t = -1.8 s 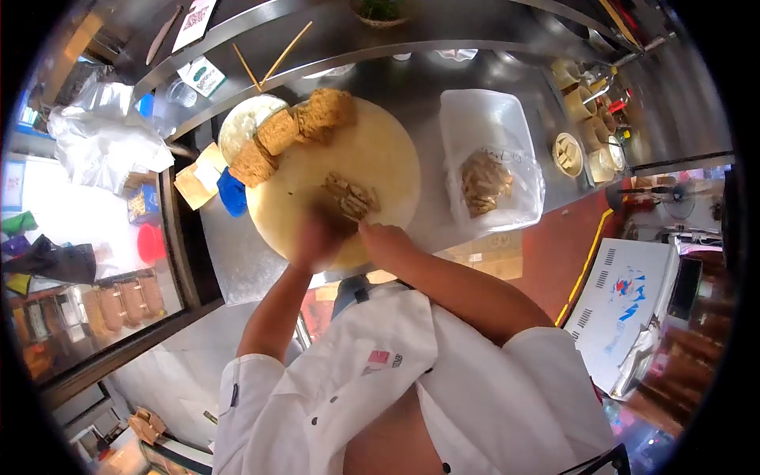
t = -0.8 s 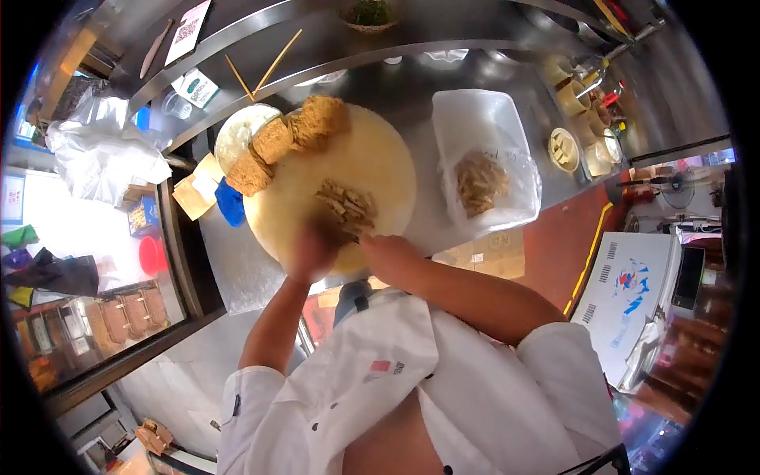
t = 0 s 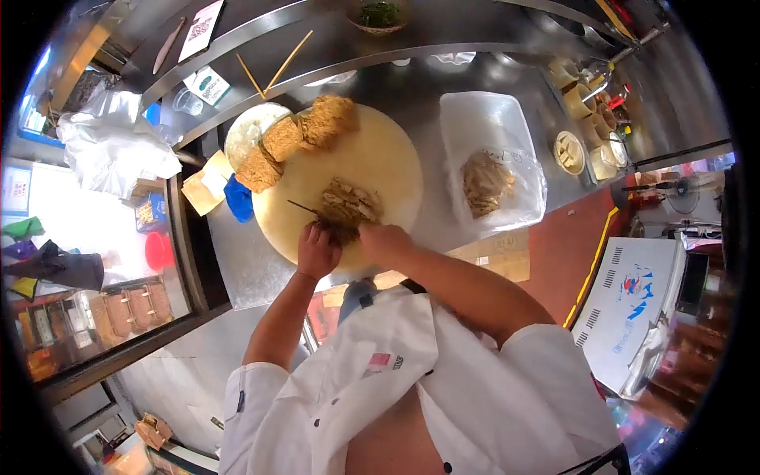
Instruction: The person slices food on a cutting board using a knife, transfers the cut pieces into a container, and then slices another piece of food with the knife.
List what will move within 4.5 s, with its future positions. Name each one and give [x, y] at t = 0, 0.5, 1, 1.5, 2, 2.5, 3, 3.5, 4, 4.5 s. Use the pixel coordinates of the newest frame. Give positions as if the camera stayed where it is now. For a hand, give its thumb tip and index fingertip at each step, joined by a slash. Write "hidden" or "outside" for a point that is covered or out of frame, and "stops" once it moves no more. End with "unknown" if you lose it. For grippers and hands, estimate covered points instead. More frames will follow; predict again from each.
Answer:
cleaver with dark blade: [324, 217] [321, 221] [325, 228] [328, 231] [313, 223] [324, 236] [314, 228] [316, 232] [313, 224] [349, 220]
left hand: [335, 244]/[332, 233] [334, 246]/[332, 235] [333, 247]/[331, 237] [332, 247]/[330, 238] [331, 247]/[331, 241] [331, 248]/[331, 243] [331, 248]/[331, 243] [331, 247]/[331, 242] [323, 252]/[322, 247] [286, 243]/[271, 239]
right hand: [367, 245]/[367, 237] [366, 250]/[365, 244] [375, 259]/[375, 251] [381, 259]/[380, 255] [359, 252]/[358, 244] [376, 264]/[376, 258] [367, 257]/[364, 249] [368, 265]/[363, 254] [362, 248]/[367, 243] [388, 253]/[395, 238]

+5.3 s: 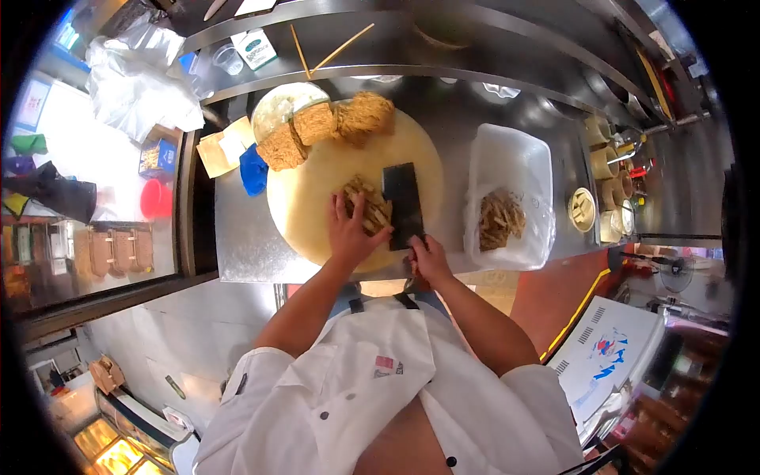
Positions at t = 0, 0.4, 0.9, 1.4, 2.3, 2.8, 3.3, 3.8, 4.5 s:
cleaver with dark blade: [403, 204] [365, 194] [356, 196] [479, 217] [557, 266] [563, 263] [564, 262] [563, 262] [573, 257]
sliced fried tofu strips: [368, 205] [354, 198] [351, 205] [467, 222] [500, 219] stops
left hand: [386, 227]/[362, 193] [369, 218]/[357, 196] [364, 227]/[354, 208] [477, 249]/[480, 226] [352, 195]/[359, 177] [329, 186]/[326, 171] [430, 206]/[428, 198] [342, 230]/[336, 224] [405, 243]/[400, 240]
right hand: [412, 237]/[411, 247] [376, 244]/[371, 247] [370, 254]/[363, 261] [463, 277]/[454, 279] [542, 296]/[539, 302] [550, 291]/[546, 294] [550, 292]/[547, 293] [550, 293]/[546, 298] [559, 288]/[554, 294]

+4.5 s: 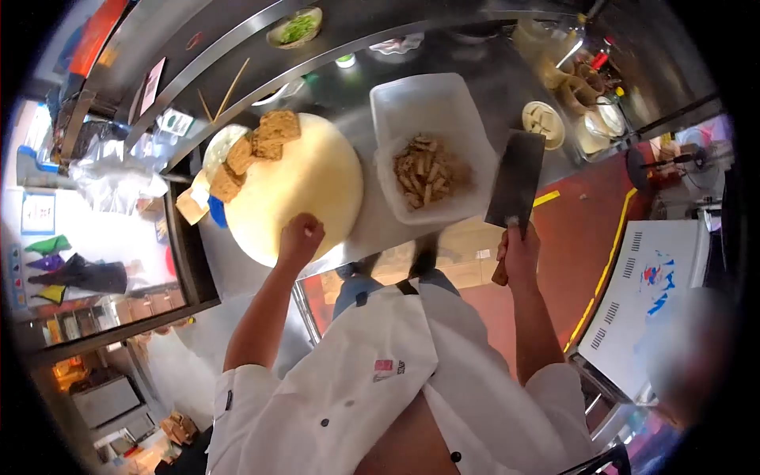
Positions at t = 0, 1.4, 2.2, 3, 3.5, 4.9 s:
cleaver with dark blade: [515, 179] [343, 200] [333, 193] [336, 192] [295, 193] [282, 200]
stack of fried tofu squares: [226, 183] [224, 185] [270, 218] [280, 210] [281, 214] [279, 221]
left hand: [317, 226]/[315, 225] [243, 197]/[218, 169] [269, 236]/[254, 224] [271, 232]/[274, 214] [277, 232]/[275, 222] [279, 239]/[277, 225]
right hand: [510, 222]/[508, 232] [360, 234]/[370, 237] [357, 228]/[364, 220] [355, 221]/[367, 217] [319, 215]/[331, 210] [313, 222]/[319, 216]

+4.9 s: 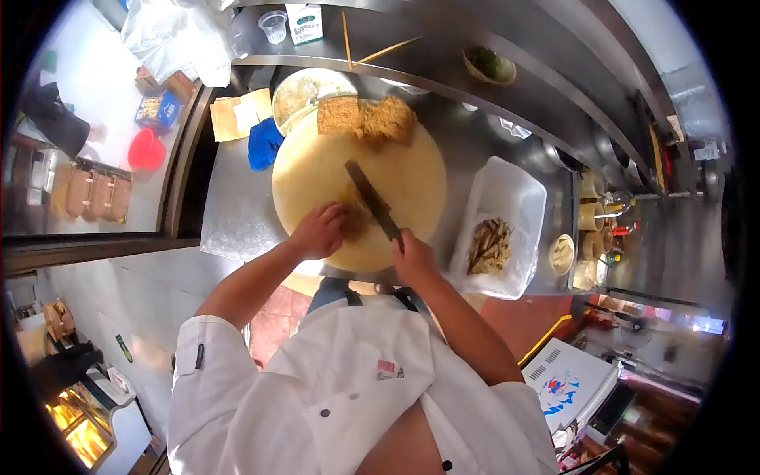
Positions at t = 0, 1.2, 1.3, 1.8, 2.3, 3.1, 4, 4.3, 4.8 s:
cleaver with dark blade: [370, 198] [399, 205] [398, 202] [378, 200] [373, 195] [377, 205] [369, 192] [373, 206] [370, 202]
stack of fried tofu squares: [349, 215] [368, 209] stops
left hand: [339, 233]/[347, 219] [367, 229]/[368, 207] [369, 229]/[371, 211] [368, 227]/[370, 210] [366, 226]/[367, 210] [361, 223]/[369, 209] [359, 223]/[365, 207] stops
right hand: [395, 242]/[400, 238] [417, 245]/[422, 246] [418, 243]/[422, 243] [403, 245]/[409, 244] [396, 244]/[402, 241] [404, 254]/[408, 252] [391, 237]/[395, 235] [402, 264]/[403, 249] [398, 251]/[401, 249]

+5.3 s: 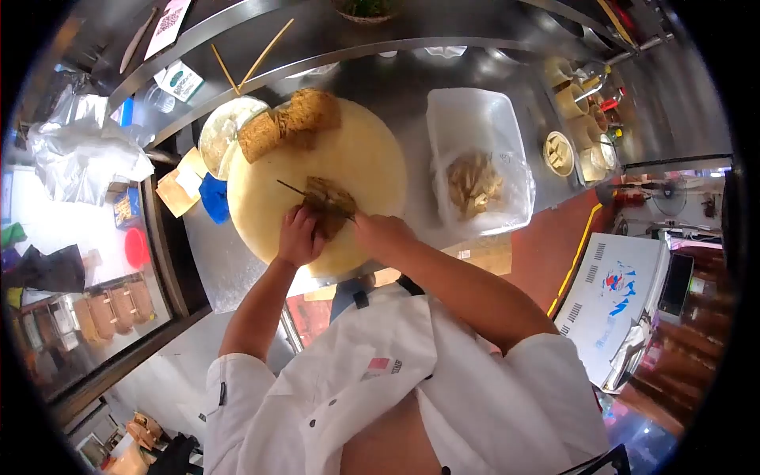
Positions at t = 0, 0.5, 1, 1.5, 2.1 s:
right hand: [366, 233]/[364, 220] [355, 230]/[358, 222] [356, 234]/[355, 223] [353, 246]/[352, 234] [351, 245]/[352, 238]

